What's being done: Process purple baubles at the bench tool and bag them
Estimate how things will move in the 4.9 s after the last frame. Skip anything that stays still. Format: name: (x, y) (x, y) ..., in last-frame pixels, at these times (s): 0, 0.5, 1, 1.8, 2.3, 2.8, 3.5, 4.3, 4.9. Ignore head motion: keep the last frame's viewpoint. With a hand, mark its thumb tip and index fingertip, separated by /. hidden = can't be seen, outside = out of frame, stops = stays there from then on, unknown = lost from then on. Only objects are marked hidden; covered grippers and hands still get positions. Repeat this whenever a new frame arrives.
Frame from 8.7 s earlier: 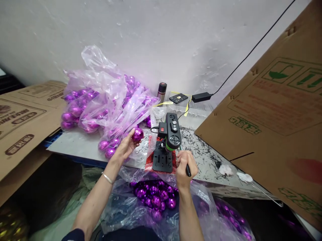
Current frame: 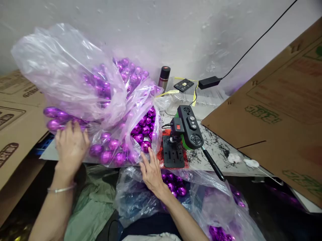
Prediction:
clear plastic bag of purple baubles: (93, 100) (100, 104) stops
black drill press lever: (214, 165) (214, 165) (214, 165) (214, 165) (214, 165) (214, 165) (205, 172) (202, 171) (213, 170)
shiny purple bauble: (146, 146) (146, 146) (149, 146) (174, 154) (176, 150) (177, 152) stops
left hand: (93, 128)/(86, 121) (137, 151)/(137, 142) (149, 143)/(143, 138) (167, 151)/(161, 146) (172, 153)/(164, 144) (175, 156)/(169, 145) stops
right hand: (141, 162)/(140, 151) (139, 167)/(136, 158) (146, 179)/(142, 170) (168, 201)/(162, 191) (173, 199)/(167, 188) (194, 195)/(189, 184) (202, 164)/(193, 166) (199, 165)/(190, 167) (206, 157)/(197, 165)

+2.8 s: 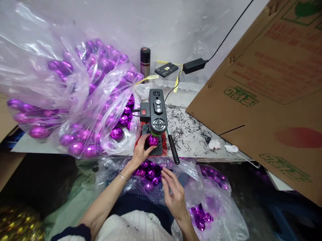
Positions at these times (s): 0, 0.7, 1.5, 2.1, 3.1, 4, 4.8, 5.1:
black drill press lever: (174, 149) (168, 158) (168, 157) (174, 155) (171, 158) (177, 154) (168, 158) (168, 158)
shiny purple bauble: (117, 134) (117, 134) (117, 134) (117, 134) (121, 130) (150, 142) stops
left hand: (155, 145)/(150, 135) (155, 146)/(150, 136) (155, 145)/(150, 136) (155, 146)/(150, 135) (126, 134)/(128, 125) (154, 145)/(150, 134) (157, 144)/(153, 134) (157, 143)/(153, 134)
right hand: (165, 180)/(160, 170) (168, 150)/(161, 153) (168, 152)/(160, 155) (170, 143)/(163, 151) (169, 145)/(161, 153) (172, 137)/(165, 148) (168, 150)/(160, 154) (168, 150)/(160, 154)

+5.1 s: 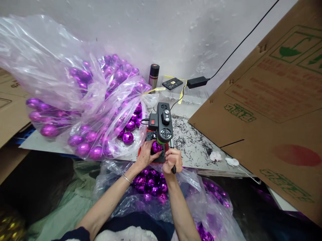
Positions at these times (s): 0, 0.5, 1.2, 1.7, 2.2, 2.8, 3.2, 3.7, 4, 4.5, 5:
black drill press lever: (173, 165) (172, 164) (178, 163) (176, 163) (182, 158) (182, 160) (181, 162) (179, 164) (178, 164) (174, 165) (173, 165)
shiny purple bauble: (157, 147) (156, 146) (154, 168) hidden hidden hidden hidden hidden hidden hidden hidden
shiny purple bauble: (128, 139) (128, 139) (128, 139) (128, 137) (137, 143) (153, 145) (156, 146) stops
left hand: (159, 151)/(156, 141) (158, 149)/(156, 140) (155, 172)/(157, 161) (126, 141)/(132, 133) (136, 141)/(137, 137) (156, 150)/(153, 139) (159, 151)/(156, 140) stops
right hand: (173, 157)/(164, 160) (171, 156)/(164, 161) (176, 150)/(169, 158) (174, 150)/(167, 159) (179, 144)/(171, 155) (178, 145)/(170, 154) (176, 148)/(169, 157) (176, 150)/(168, 158) (175, 151)/(168, 159) (172, 157)/(164, 161) (172, 158)/(164, 162)

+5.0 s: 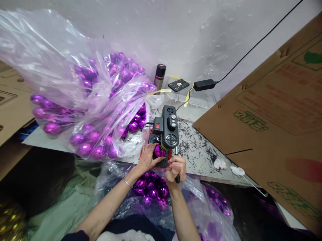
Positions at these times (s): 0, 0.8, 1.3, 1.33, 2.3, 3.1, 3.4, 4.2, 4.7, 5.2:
black drill press lever: (177, 173) (190, 170) (182, 174) (182, 175) (190, 169) (188, 172) stops
shiny purple bauble: (159, 151) (157, 159) hidden hidden hidden hidden hidden hidden hidden hidden
shiny purple bauble: hidden hidden (137, 120) (137, 120) (155, 149) (158, 149) (157, 147) (156, 150) stops
left hand: (163, 156)/(159, 145) (163, 165)/(160, 149) (133, 131)/(140, 122) (133, 130)/(139, 122) (157, 153)/(153, 143) (160, 154)/(157, 142) (159, 152)/(156, 140) (157, 156)/(156, 143) (159, 158)/(158, 145) (161, 156)/(158, 143)
right hand: (177, 165)/(168, 168) (185, 154)/(176, 164) (181, 160)/(171, 168) (181, 160)/(171, 168) (185, 153)/(177, 164) (184, 155)/(176, 166) stops

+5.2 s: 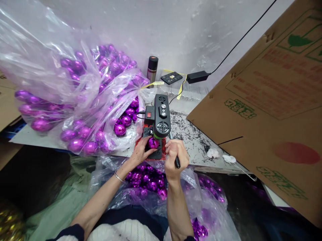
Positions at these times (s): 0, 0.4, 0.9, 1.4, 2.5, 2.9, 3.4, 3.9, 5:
black drill press lever: (177, 159) (172, 162) (170, 163) (169, 163) (174, 160) (176, 160) (180, 155) (180, 156) (169, 162)
shiny purple bauble: (120, 129) (120, 129) (120, 129) (120, 129) (121, 129) (125, 132) (142, 142) (152, 143) (153, 143)
left hand: (155, 148)/(153, 137) (155, 149)/(153, 137) (156, 149)/(153, 137) (156, 149)/(153, 137) (120, 133)/(128, 125) (130, 131)/(129, 124) (143, 142)/(141, 135) (154, 147)/(150, 137) (155, 147)/(152, 138)
right hand: (173, 145)/(165, 153) (171, 150)/(162, 156) (168, 155)/(160, 158) (169, 155)/(161, 158) (173, 146)/(164, 155) (174, 145)/(165, 155) (176, 139)/(169, 152) (175, 140)/(167, 151) (169, 155)/(161, 158)

